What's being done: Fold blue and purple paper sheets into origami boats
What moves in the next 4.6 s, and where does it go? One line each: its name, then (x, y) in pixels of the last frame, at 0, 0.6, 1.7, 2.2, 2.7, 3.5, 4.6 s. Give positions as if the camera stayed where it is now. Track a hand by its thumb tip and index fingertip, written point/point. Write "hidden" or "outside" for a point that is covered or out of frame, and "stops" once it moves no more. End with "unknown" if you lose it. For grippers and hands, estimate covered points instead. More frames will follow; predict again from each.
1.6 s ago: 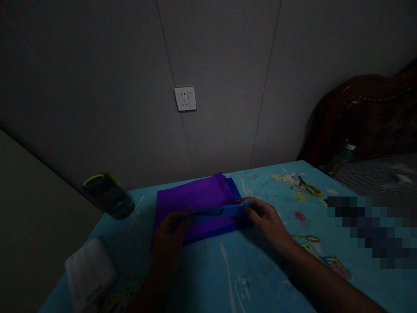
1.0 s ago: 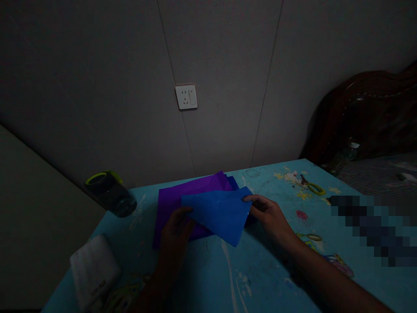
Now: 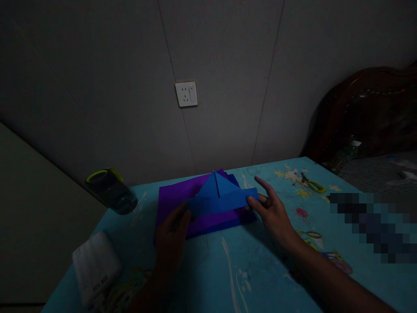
blue origami paper boat: (220, 196) (213, 196) (213, 208) (212, 219) (215, 238) (224, 239) (222, 223)
left hand: (191, 211)/(185, 202) (186, 210)/(185, 205) (219, 233)/(222, 215) (206, 220)/(205, 206) (212, 233)/(213, 217) (216, 230)/(204, 203) (205, 221)/(206, 225)
right hand: (250, 197)/(252, 181) (242, 205)/(240, 196) (228, 220)/(227, 221) (226, 228)/(228, 227) (235, 236)/(227, 226) (234, 215)/(235, 206) (236, 219)/(232, 216)

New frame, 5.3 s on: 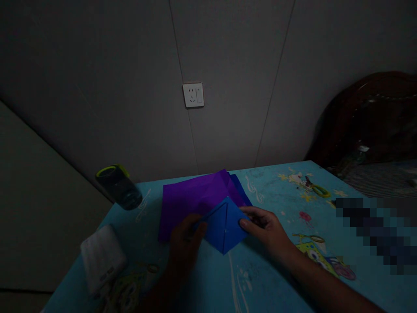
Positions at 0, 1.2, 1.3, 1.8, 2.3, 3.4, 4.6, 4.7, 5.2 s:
blue origami paper boat: (225, 225) (223, 218) (223, 217) (227, 221) (230, 221) (228, 224) (228, 251) (228, 249) (223, 229)
left hand: (204, 225)/(204, 226) (209, 232)/(207, 227) (210, 233)/(208, 230) (215, 232)/(215, 222) (225, 241)/(225, 214) (212, 226)/(216, 213) (229, 248)/(229, 240) (228, 245)/(229, 237) (204, 221)/(205, 216)
right hand: (241, 223)/(235, 216) (243, 229)/(239, 226) (243, 228)/(238, 225) (242, 218)/(238, 216) (237, 221)/(240, 198) (246, 232)/(233, 228) (226, 247)/(221, 235) (227, 245)/(225, 237) (241, 219)/(245, 215)

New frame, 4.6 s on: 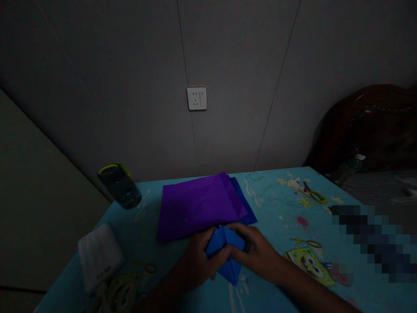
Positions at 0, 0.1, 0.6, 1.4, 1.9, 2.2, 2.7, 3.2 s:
blue origami paper boat: (227, 252) (227, 250) (223, 230) (230, 234) (230, 224) (233, 220) (233, 227) (231, 237)
left hand: (228, 249)/(228, 241) (227, 246)/(227, 238) (204, 221)/(205, 216) (216, 253)/(219, 229) (226, 247)/(226, 228) (223, 241)/(228, 228) (220, 237)/(222, 220) (230, 241)/(233, 255)
right hand: (225, 247)/(221, 236) (226, 245)/(224, 237) (241, 220)/(244, 216) (247, 218)/(248, 206) (240, 219)/(237, 206) (238, 220)/(234, 218) (237, 222)/(235, 223) (238, 220)/(236, 239)

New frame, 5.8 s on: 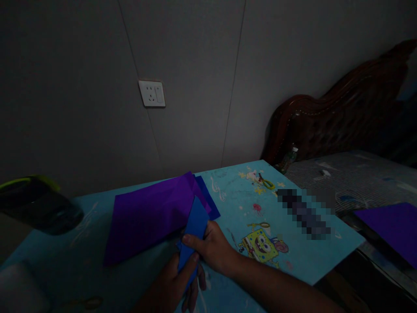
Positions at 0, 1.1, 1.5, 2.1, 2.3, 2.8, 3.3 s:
blue origami paper boat: (193, 237) (186, 240) (164, 224) (217, 177) (246, 175) (251, 179) (250, 179)
left hand: (196, 252)/(196, 255) (181, 241)/(187, 235) (168, 229)/(173, 224) (168, 228)/(172, 219) (156, 228)/(158, 222) (135, 220)/(138, 217) (129, 222)/(121, 216)
right hand: (185, 238)/(184, 237) (192, 224)/(185, 220) (181, 261)/(174, 240) (227, 196)/(223, 192) (253, 188)/(251, 185) (257, 190)/(257, 184) (252, 190)/(252, 183)

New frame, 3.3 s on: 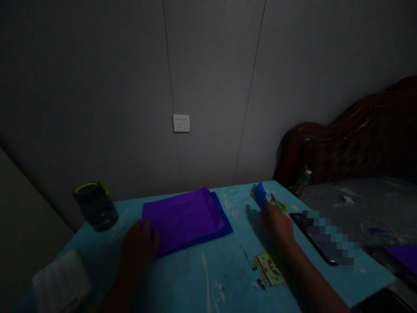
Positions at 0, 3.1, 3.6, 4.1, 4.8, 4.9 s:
creased purple paper sheet: (182, 220) (195, 226) (202, 229) (194, 238) (197, 246) (196, 246)
left hand: (155, 227)/(148, 221) (191, 254)/(190, 253) (174, 225)/(183, 220) unknown
right hand: (264, 209)/(263, 202) (220, 220)/(215, 209) (223, 217)/(219, 210) (221, 234)/(205, 226) (213, 272)/(202, 242) (214, 269)/(202, 244)

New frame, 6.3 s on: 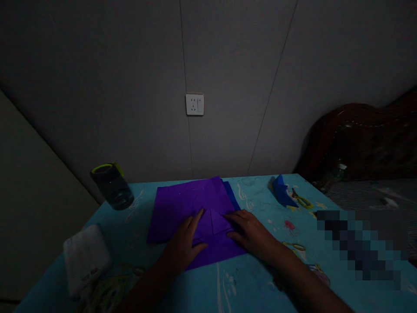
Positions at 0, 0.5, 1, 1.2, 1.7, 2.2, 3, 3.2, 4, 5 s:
creased purple paper sheet: (213, 238) (214, 233) (213, 227) (217, 212) (218, 208) (221, 221) (222, 216) (223, 214) (217, 222) (214, 216)
left hand: (203, 242)/(203, 210) (205, 230)/(206, 222) (201, 225)/(198, 217) (191, 215)/(184, 204) (194, 218)/(193, 211) (185, 218)/(187, 215) (194, 217)/(192, 210) (192, 219)/(193, 208) (189, 212)/(181, 200) (187, 212)/(185, 222)
right hand: (229, 235)/(223, 217) (240, 212)/(242, 202) (240, 210)/(238, 219) (244, 205)/(242, 216) (246, 203)/(240, 209) (245, 207)/(241, 205) (243, 207)/(240, 201) (243, 208)/(240, 199) (245, 218)/(238, 207) (243, 211)/(237, 205)

